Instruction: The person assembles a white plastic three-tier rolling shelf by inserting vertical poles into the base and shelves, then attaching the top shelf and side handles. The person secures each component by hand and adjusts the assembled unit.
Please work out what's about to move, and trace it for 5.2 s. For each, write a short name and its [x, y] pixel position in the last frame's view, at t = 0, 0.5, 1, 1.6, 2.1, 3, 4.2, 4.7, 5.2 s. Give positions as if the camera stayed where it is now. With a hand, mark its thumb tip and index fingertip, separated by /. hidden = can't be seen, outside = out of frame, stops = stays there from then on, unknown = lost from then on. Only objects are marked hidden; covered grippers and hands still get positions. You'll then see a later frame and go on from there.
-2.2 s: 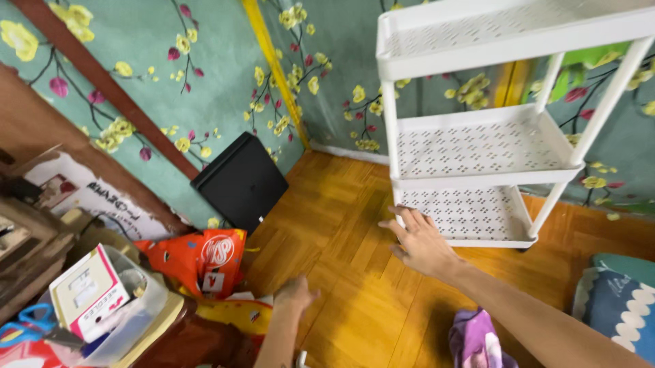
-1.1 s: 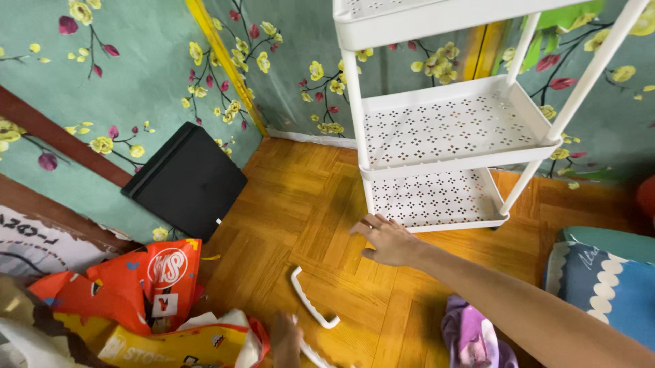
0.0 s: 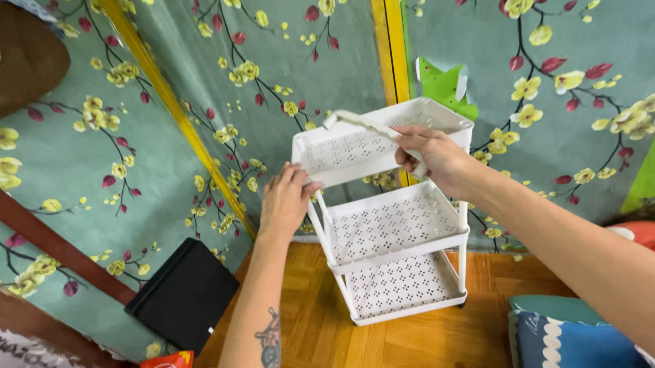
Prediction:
white three-tier rolling cart: [389, 213] [417, 218] [412, 226] [412, 233] stops
white plastic cart handle: [377, 129] [420, 108] [389, 132] [371, 148] [376, 153] [384, 153] [375, 158] [387, 158] [367, 153]
left hand: [318, 187]/[307, 174] [439, 166]/[407, 165] [352, 191]/[314, 140] [352, 196]/[318, 141] [339, 193]/[325, 141] [340, 193]/[329, 144] [346, 192]/[323, 145] [346, 181]/[294, 144] [345, 186]/[301, 145]
right hand: [401, 139]/[387, 135] [446, 119]/[435, 116] [408, 144]/[401, 127] [388, 157]/[377, 143] [398, 147]/[381, 138] [420, 205]/[425, 145] [421, 194]/[406, 141] [342, 177]/[322, 138] [378, 195]/[374, 125]

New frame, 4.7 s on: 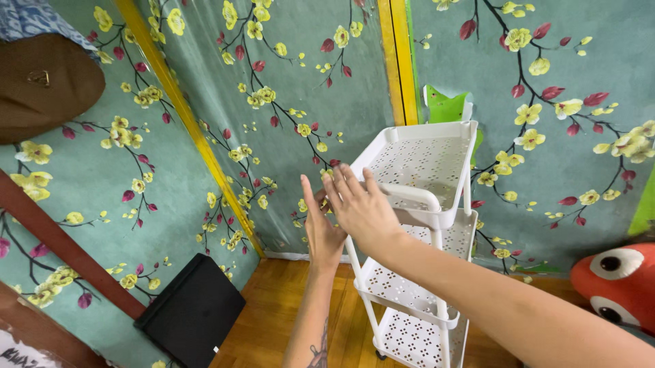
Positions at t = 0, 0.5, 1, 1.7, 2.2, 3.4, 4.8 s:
white three-tier rolling cart: [414, 261] [413, 260] [412, 263] [416, 259] [411, 259] [413, 258] [432, 259]
white plastic cart handle: [391, 190] [373, 187] [384, 190] [376, 188] [372, 187] [376, 187] [396, 188]
left hand: [351, 210]/[302, 176] [351, 216]/[309, 177] [348, 214]/[308, 180] [350, 216]/[307, 179] [345, 211]/[303, 180] [348, 212]/[306, 180] [356, 215]/[317, 181]
right hand: [348, 209]/[329, 172] [384, 227]/[378, 162] [378, 216]/[356, 171] [388, 212]/[368, 164] [391, 212]/[371, 170] [386, 211]/[358, 165] [366, 210]/[349, 171]

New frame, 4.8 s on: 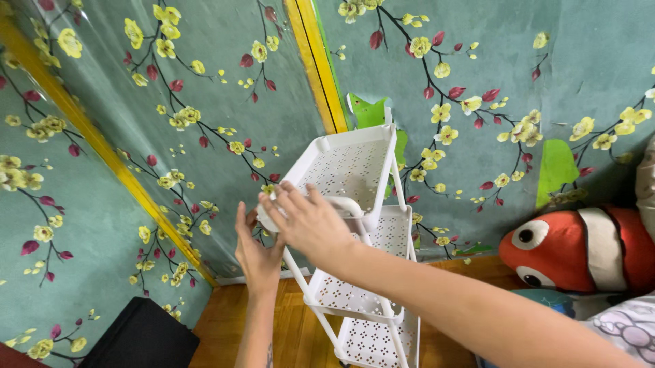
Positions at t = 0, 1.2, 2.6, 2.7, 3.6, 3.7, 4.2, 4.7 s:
white three-tier rolling cart: [360, 264] [342, 265] [338, 265] [336, 264] [349, 268] [345, 267] [342, 261] [344, 273]
left hand: [287, 232]/[240, 204] [277, 230]/[237, 205] [278, 241]/[241, 207] [278, 237]/[240, 205] [240, 227]/[242, 228] [252, 224]/[240, 209] [261, 219]/[254, 211] [267, 220]/[259, 214]
right hand: [291, 226]/[267, 191] [268, 209]/[269, 195] [253, 222]/[250, 200] [263, 231]/[251, 205] [318, 204]/[320, 190] [280, 210]/[283, 194] [261, 213]/[268, 185] [307, 202]/[325, 200]

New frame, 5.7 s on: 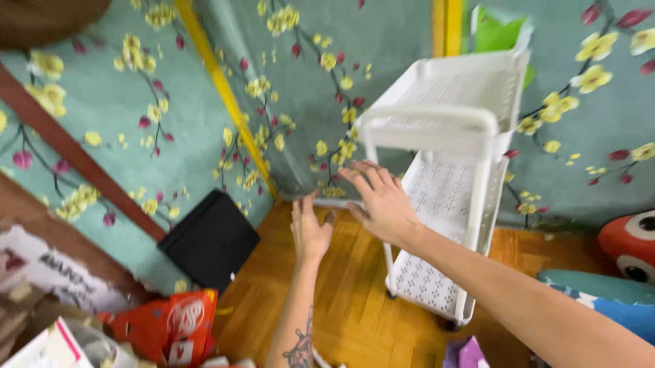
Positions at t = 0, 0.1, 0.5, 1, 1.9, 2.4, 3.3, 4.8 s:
white three-tier rolling cart: [445, 189] [445, 189] [445, 189] [445, 189] [447, 173] [416, 205] [393, 220] [407, 215]
white plastic cart handle: [428, 112] [428, 112] hidden hidden [389, 93] [323, 154] [390, 80] [390, 80]
white plastic cart handle: [320, 361] [320, 361] [320, 361] [344, 174] outside [522, 29] [531, 78] [387, 134]
left hand: [332, 213]/[316, 190] [323, 217]/[309, 199] [322, 223]/[301, 221] [324, 194]/[323, 191] [455, 102]/[444, 84] [355, 168]/[373, 159] [464, 199]/[472, 187] [363, 188]/[330, 137]
right hand: [351, 207]/[344, 170] [356, 198]/[356, 160] [375, 186]/[376, 153] [365, 189]/[359, 155] [422, 23]/[426, 1] [479, 82]/[486, 71] [447, 132]/[446, 122] [390, 154]/[380, 138]

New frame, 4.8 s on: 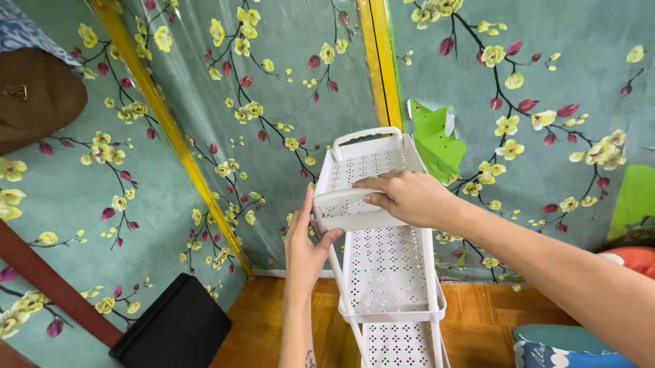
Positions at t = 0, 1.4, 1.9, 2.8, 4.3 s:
white plastic cart handle: [358, 193] [373, 188] [365, 194] [356, 196] [355, 199]
left hand: [343, 233]/[310, 186] [343, 230]/[318, 191] [335, 231]/[314, 194] [328, 232]/[301, 192] [329, 232]/[297, 191]
right hand: [366, 201]/[357, 185] [416, 197]/[411, 179] [403, 235]/[399, 180] [382, 234]/[374, 171] [388, 211]/[361, 178]

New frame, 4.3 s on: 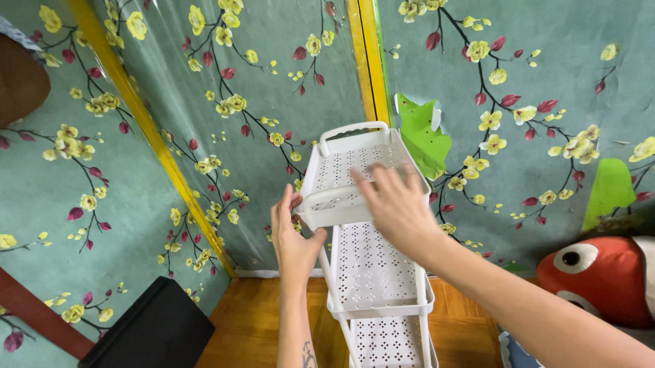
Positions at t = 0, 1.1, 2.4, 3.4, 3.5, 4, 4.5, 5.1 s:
white plastic cart handle: [348, 191] [364, 192] [371, 186] [367, 185] [365, 185] [350, 186] [363, 187] [352, 192]
right hand: [381, 203]/[354, 170] [363, 213]/[335, 177] [336, 216]/[310, 188] [331, 218]/[305, 182] [327, 221]/[307, 187] [382, 214]/[363, 169] [323, 217]/[308, 192] [378, 223]/[364, 172]

